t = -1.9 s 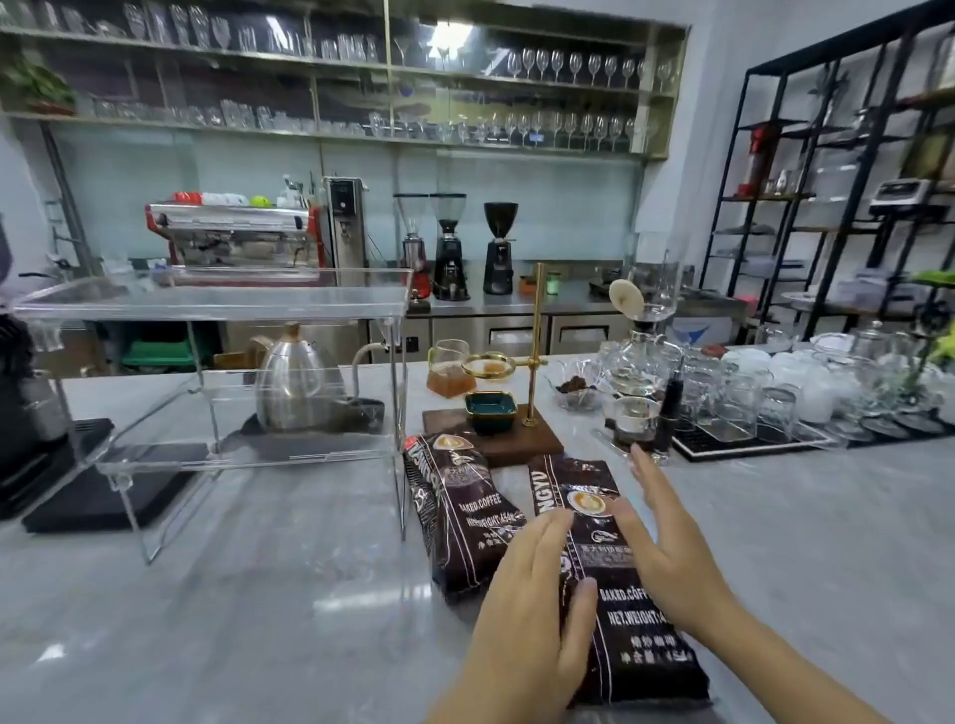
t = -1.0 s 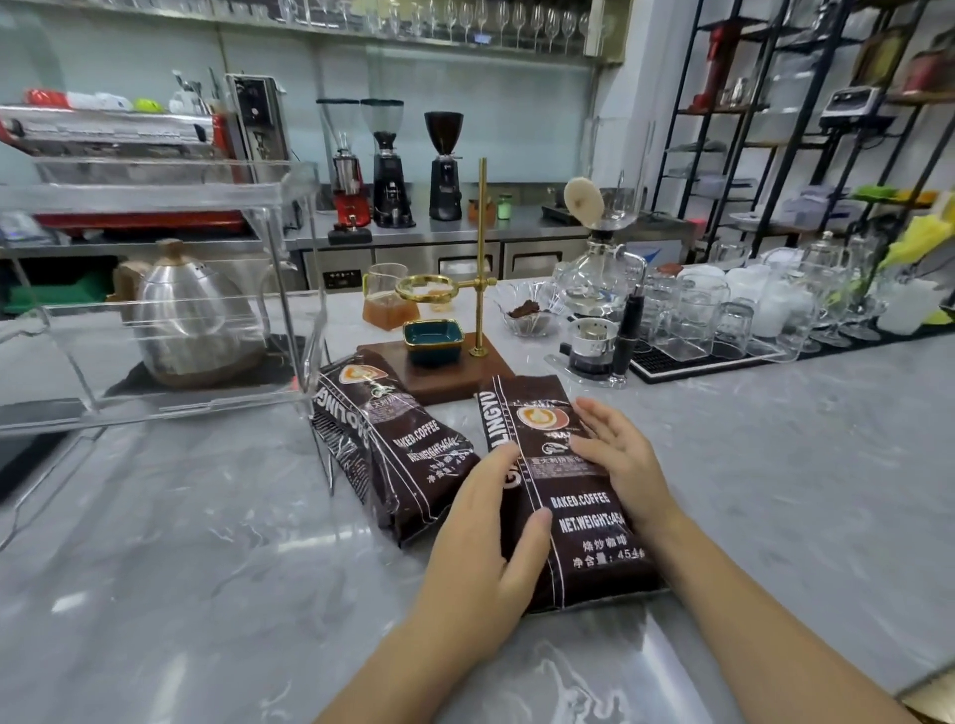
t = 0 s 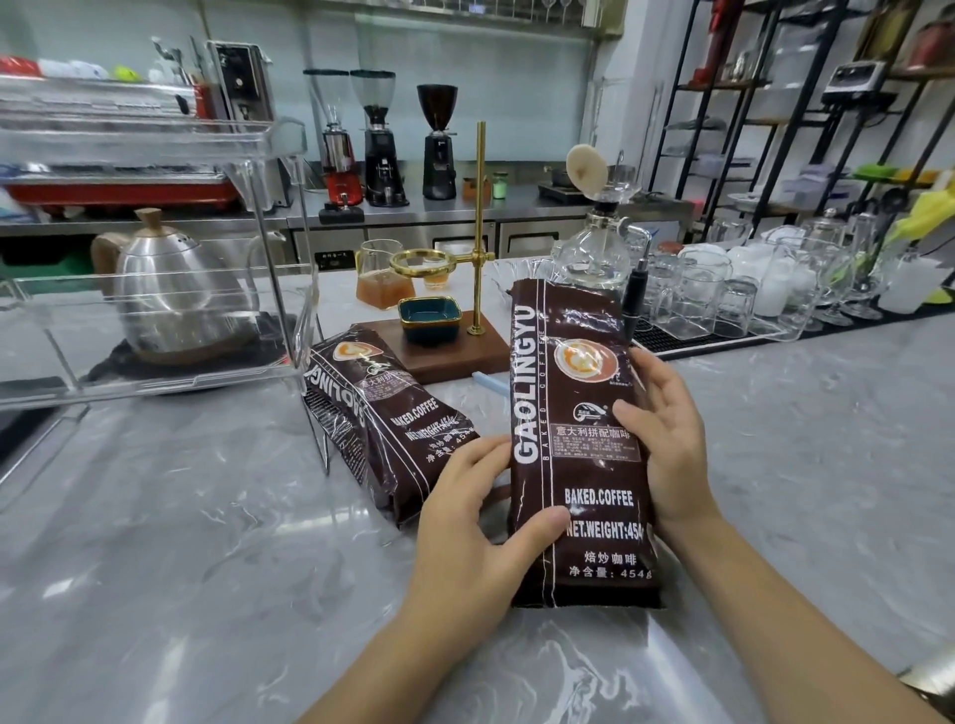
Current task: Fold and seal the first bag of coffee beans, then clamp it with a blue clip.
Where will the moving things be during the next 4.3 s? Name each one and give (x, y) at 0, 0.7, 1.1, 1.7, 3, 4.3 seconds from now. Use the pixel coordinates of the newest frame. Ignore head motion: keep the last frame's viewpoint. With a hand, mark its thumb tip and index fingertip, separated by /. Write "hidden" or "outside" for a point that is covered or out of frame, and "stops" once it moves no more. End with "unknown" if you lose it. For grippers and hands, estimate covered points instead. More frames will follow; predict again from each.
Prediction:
dark brown coffee bag: (579, 445) (560, 412) (566, 410) (542, 421) (481, 490) (488, 548)
left hand: (562, 507)/(543, 446) (532, 495)/(499, 429) (548, 511)/(482, 415) (503, 462)/(490, 417) (431, 428)/(422, 406) (409, 449)/(434, 443)
right hand: (616, 401)/(626, 355) (576, 434)/(595, 359) (574, 452)/(588, 385) (548, 485)/(549, 432) (475, 419)/(457, 394) (486, 433)/(461, 421)

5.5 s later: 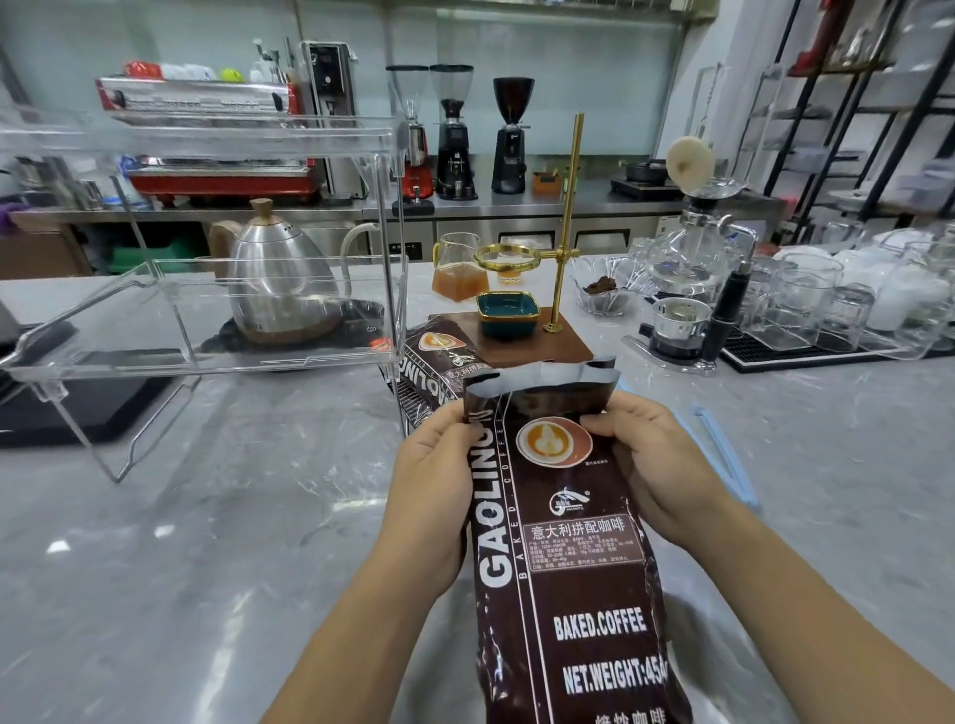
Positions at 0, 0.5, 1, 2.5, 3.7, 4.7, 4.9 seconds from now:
dark brown coffee bag: (564, 549) (567, 576) (577, 583) (565, 583) (559, 582) (565, 588) (573, 597)
light blue sealing clip: (725, 455) (725, 455) (725, 455) (725, 455) (698, 432) (615, 422) (607, 423)
left hand: (477, 434)/(514, 410) (499, 438)/(517, 415) (526, 447)/(527, 420) (551, 466)/(543, 453) (557, 469)/(546, 458) (560, 471)/(550, 457) (567, 478)/(558, 464)
right hand: (576, 423)/(547, 408) (577, 424)/(555, 423) (562, 449)/(552, 441) (562, 430)/(563, 438) (702, 450)/(710, 462) (620, 421)/(612, 429) (612, 420)/(597, 427)

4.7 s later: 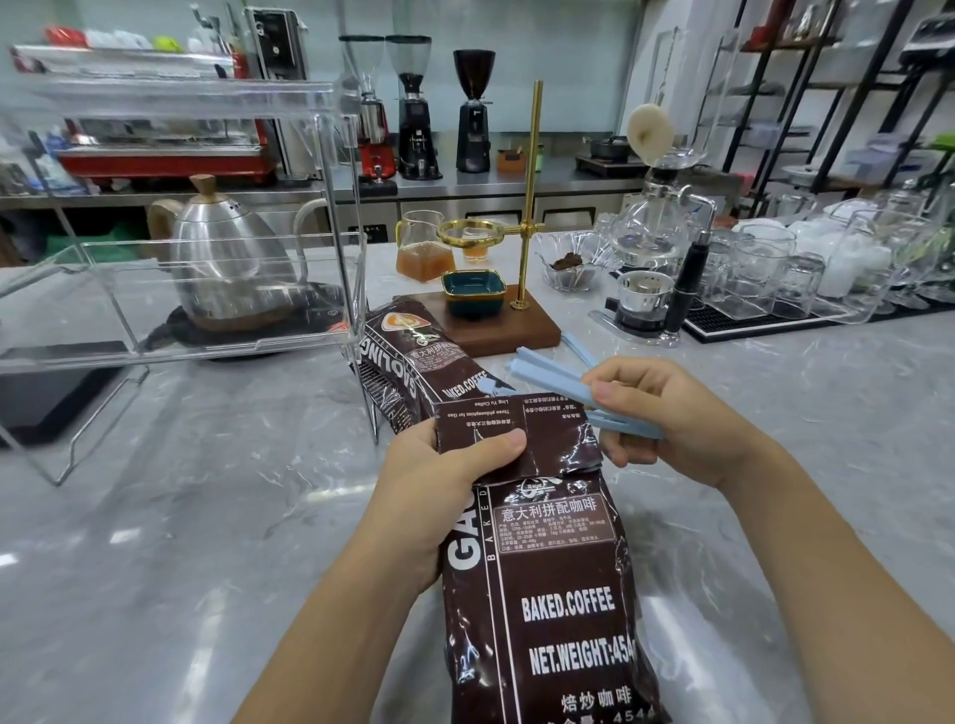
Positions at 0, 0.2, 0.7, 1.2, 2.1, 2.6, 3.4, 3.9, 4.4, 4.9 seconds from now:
dark brown coffee bag: (537, 560) (545, 567) (552, 574) (565, 586) (564, 584) (565, 589) (572, 594) (572, 596) (570, 586) (574, 587)
light blue sealing clip: (582, 393) (573, 394) (547, 415) (548, 424) (547, 419) (542, 423) (532, 433) (526, 438) (533, 424) (532, 426)
left hand: (528, 444)/(518, 432) (535, 451)/(526, 438) (546, 461)/(538, 448) (561, 473)/(561, 462) (561, 473)/(560, 460) (569, 477)/(563, 475) (573, 476)/(572, 469) (569, 477)/(570, 459) (509, 398)/(532, 435) (513, 408)/(531, 430)
right hand: (586, 392)/(579, 401) (579, 391)/(563, 399) (574, 362)/(541, 403) (583, 355)/(537, 410) (578, 360)/(541, 410) (557, 400)/(529, 422) (547, 419)/(538, 427) (539, 424)/(538, 422) (549, 411)/(549, 410) (545, 416)/(549, 410)

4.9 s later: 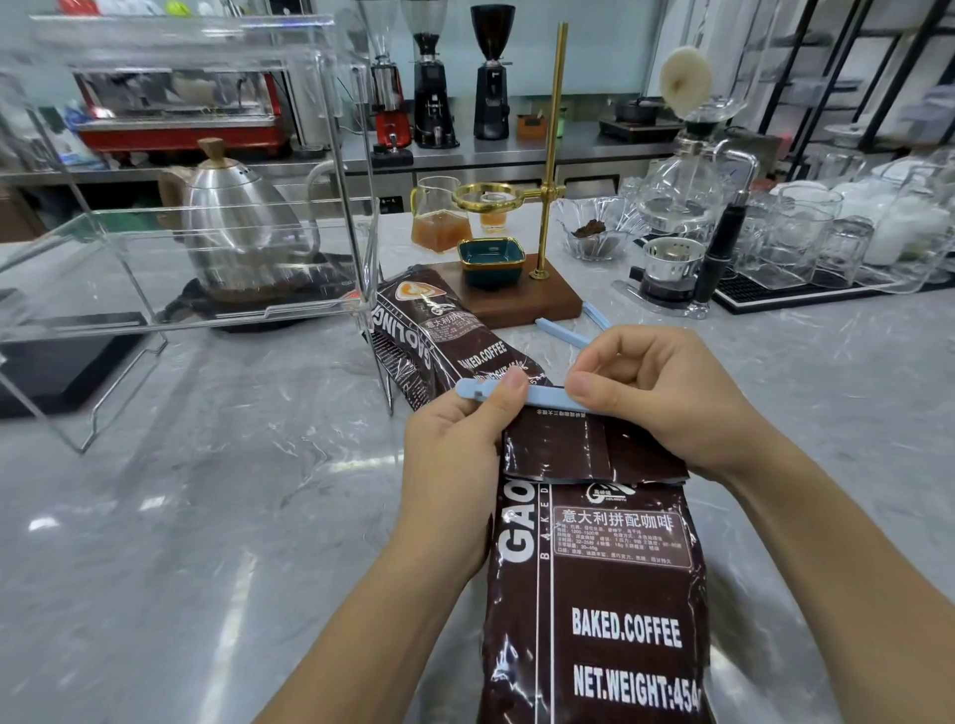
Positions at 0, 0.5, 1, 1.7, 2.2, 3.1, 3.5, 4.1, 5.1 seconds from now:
dark brown coffee bag: (594, 564) (587, 565) (523, 489) (551, 422) (542, 432) (426, 461) (385, 463) (328, 451) (209, 408)
light blue sealing clip: (552, 397) (548, 399) (478, 321) (538, 291) (527, 314) (402, 328) (351, 291) (280, 278) (113, 211)
left hand: (532, 378)/(551, 401) (513, 375)/(538, 392) (419, 311)/(446, 316) (553, 393)/(525, 346) (563, 437)/(514, 363) (406, 576)/(394, 477) (377, 531)/(372, 467) (285, 472)/(300, 432) (132, 442)/(147, 369)
right hand: (566, 387)/(570, 381) (561, 385)/(566, 386) (548, 424)/(516, 399) (577, 429)/(557, 362) (549, 494)/(526, 408) (425, 583)/(427, 460) (381, 492)/(390, 440) (346, 451)/(328, 402) (251, 529)/(230, 412)

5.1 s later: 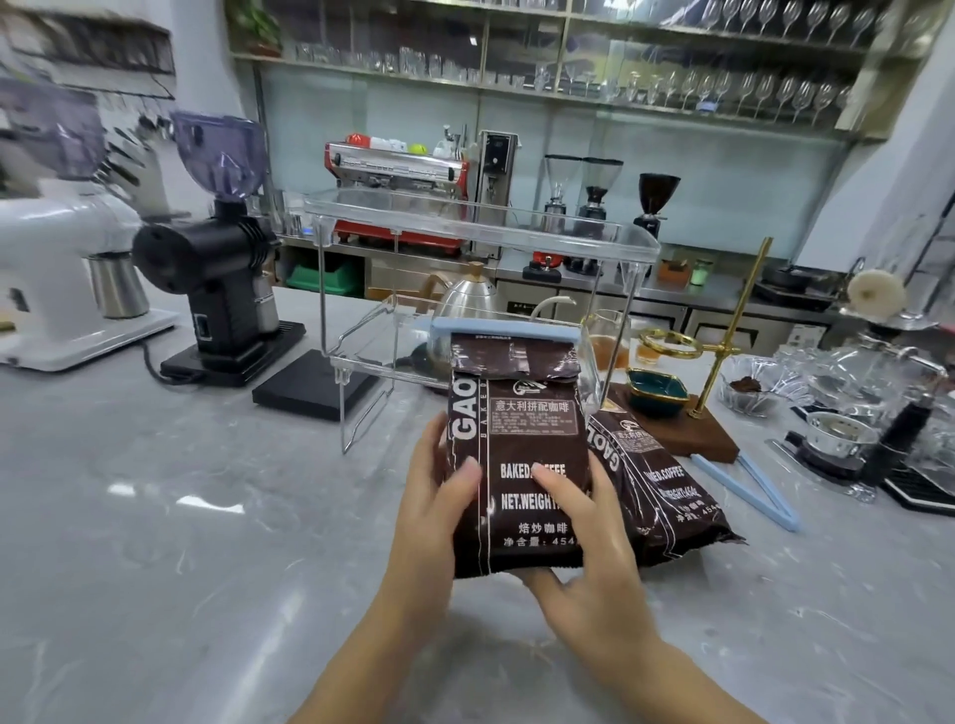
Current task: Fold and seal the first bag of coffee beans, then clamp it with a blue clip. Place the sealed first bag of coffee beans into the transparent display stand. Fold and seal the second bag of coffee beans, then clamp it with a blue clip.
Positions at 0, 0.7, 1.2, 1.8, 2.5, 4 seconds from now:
dark brown coffee bag: (515, 455) (439, 353) (426, 310) (431, 311) (432, 318) (433, 335)
light blue sealing clip: (507, 328) (433, 281) (426, 257) (436, 267) (439, 275) (474, 303)
left hand: (484, 464)/(475, 418) (423, 418)/(394, 354) (388, 345)/(385, 320) (385, 349)/(421, 309) (424, 343)/(414, 299) (660, 505)/(612, 440)
right hand: (505, 549)/(536, 463) (438, 414)/(458, 346) (429, 350)/(439, 291) (422, 352)/(435, 294) (436, 354)/(453, 305) (680, 473)/(664, 460)

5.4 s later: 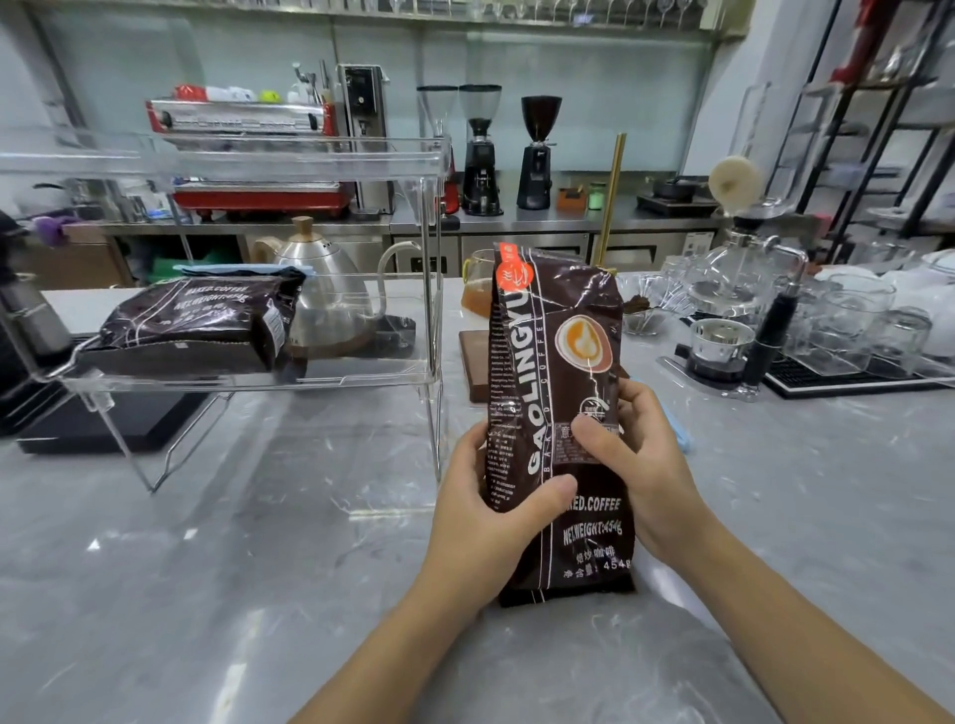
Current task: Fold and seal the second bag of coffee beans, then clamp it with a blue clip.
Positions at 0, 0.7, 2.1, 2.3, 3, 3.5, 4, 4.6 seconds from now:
dark brown coffee bag with orange sticker: (557, 425) (575, 432) (596, 496) (592, 478) (600, 423) (604, 465) (599, 487) (684, 422)
left hand: (572, 490)/(518, 423) (562, 487)/(532, 435) (576, 475)/(533, 465) (575, 485)/(558, 454) (535, 448)/(522, 403) (528, 445)/(529, 447) (530, 441)/(525, 455) (599, 387)/(604, 367)
right hand: (576, 429)/(585, 388) (571, 431)/(603, 384) (597, 402)/(603, 366) (602, 394)/(620, 351) (600, 435)/(580, 394) (587, 426)/(576, 415) (581, 422)/(568, 425) (638, 374)/(627, 377)

